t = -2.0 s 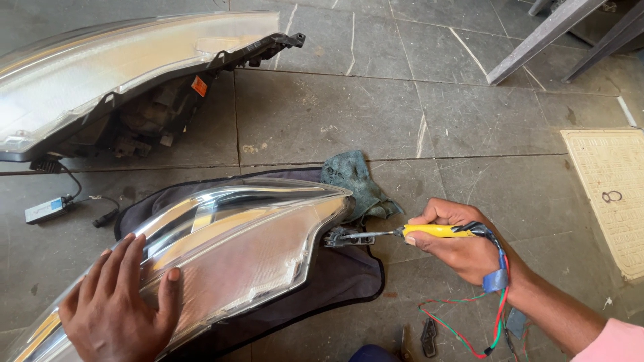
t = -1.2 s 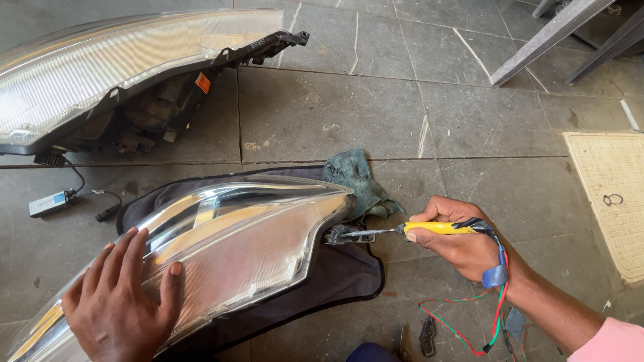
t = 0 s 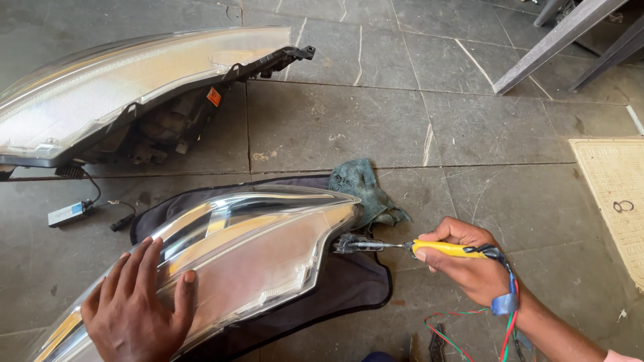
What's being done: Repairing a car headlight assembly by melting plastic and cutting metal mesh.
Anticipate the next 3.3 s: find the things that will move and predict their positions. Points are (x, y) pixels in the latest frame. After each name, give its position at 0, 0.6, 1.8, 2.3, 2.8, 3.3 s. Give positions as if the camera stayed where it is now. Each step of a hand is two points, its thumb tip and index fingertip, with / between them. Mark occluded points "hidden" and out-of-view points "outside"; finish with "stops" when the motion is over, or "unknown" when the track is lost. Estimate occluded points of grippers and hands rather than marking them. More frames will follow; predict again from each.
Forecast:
yellow soldering iron: (438, 247) (438, 244) (442, 253) (430, 275) (442, 286) (430, 295)
right hand: (423, 255)/(423, 251) (425, 244)/(425, 246) (426, 251)/(427, 254) (415, 272)/(421, 272) (429, 272)/(425, 278) (415, 284)/(419, 286)

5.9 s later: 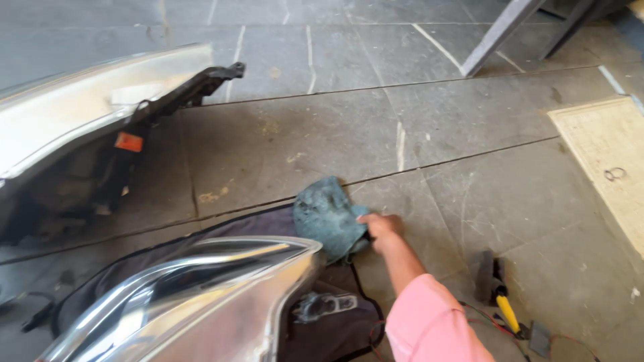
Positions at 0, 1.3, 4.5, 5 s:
teal cloth rag: (330, 215) (324, 291) (334, 236) (334, 236)
left hand: (42, 338)/(27, 325) outside unknown
right hand: (360, 215)/(369, 219) (310, 312)/(316, 284) outside outside

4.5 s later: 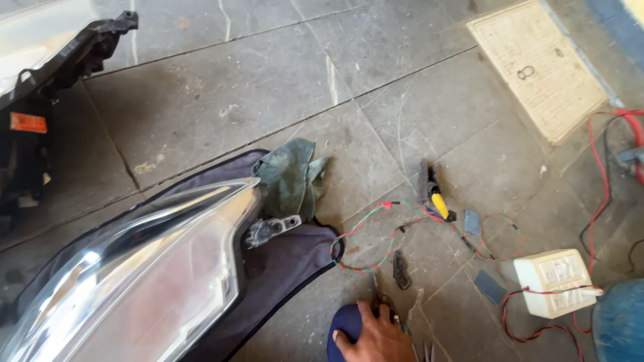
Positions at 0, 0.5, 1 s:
right hand: (339, 335)/(363, 294) (447, 357)/(439, 339) (401, 347)/(399, 346)

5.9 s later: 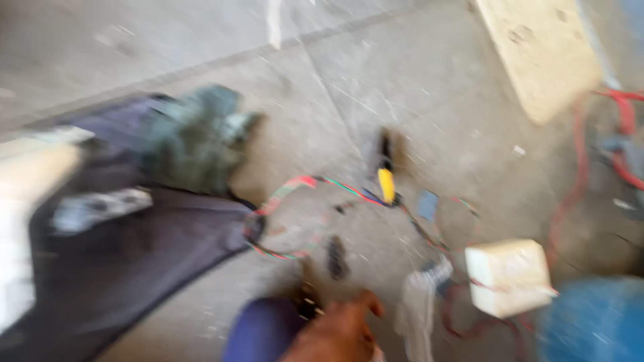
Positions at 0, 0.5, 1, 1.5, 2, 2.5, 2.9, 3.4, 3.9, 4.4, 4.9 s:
yellow soldering iron: (386, 181) (386, 181) (386, 181) (386, 181) (386, 181) (386, 181) (386, 181) (386, 181) (386, 181) (386, 181) (400, 197)
small cut piece of metal mesh: hidden hidden (62, 283) (47, 288) (51, 256) (71, 236) (78, 231) (68, 227) (119, 221) (119, 221) hidden
left hand: outside/(376, 344) (261, 322)/(258, 320) outside outside outside (9, 320)/(7, 260) (27, 322)/(22, 253) (30, 310)/(20, 253) outside outside outside

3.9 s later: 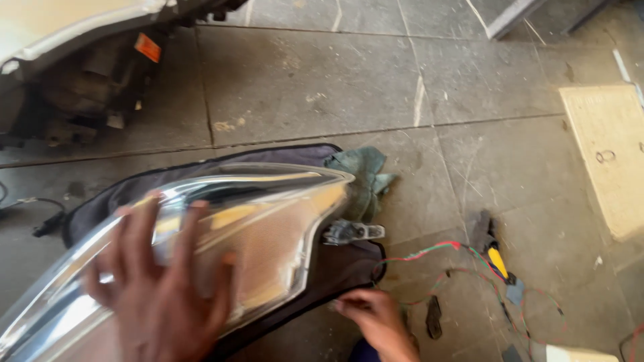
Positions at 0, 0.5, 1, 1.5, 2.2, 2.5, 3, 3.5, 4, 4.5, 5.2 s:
yellow soldering iron: (496, 259) (496, 259) (504, 259) (482, 248) (407, 210) (382, 200) (376, 202) (383, 200) (373, 207) (377, 199) (378, 215)
left hand: (235, 262)/(205, 213) (223, 254)/(190, 214) (200, 259)/(181, 215) (188, 262)/(162, 211) (187, 272)/(165, 221) (185, 270)/(167, 222) (189, 270)/(169, 222) (189, 272)/(168, 224) (188, 272)/(168, 224) (188, 273)/(170, 226) (192, 275)/(173, 228)
right hand: (342, 307)/(340, 304) (355, 299)/(352, 297) (492, 274)/(510, 264) unknown

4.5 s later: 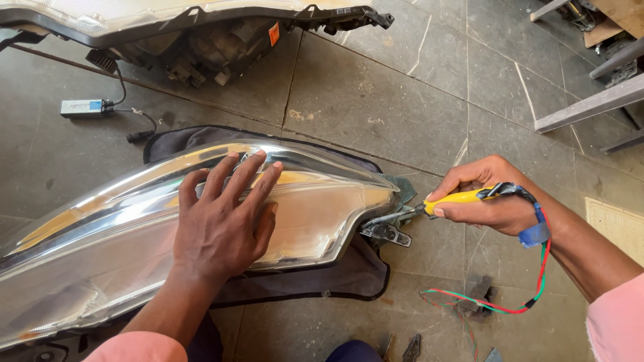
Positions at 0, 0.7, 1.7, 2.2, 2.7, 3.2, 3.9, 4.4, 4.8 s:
yellow soldering iron: (448, 201) (445, 213) (443, 214) (443, 209) (451, 217) (455, 218) (444, 290) (372, 291) (373, 288)
right hand: (441, 216)/(432, 207) (440, 226)/(432, 219) (439, 226)/(433, 219) (437, 222)/(434, 213) (444, 228)/(440, 220) (442, 229)/(438, 221) (428, 270)/(421, 285) (352, 280)/(359, 296) (352, 273)/(355, 291)

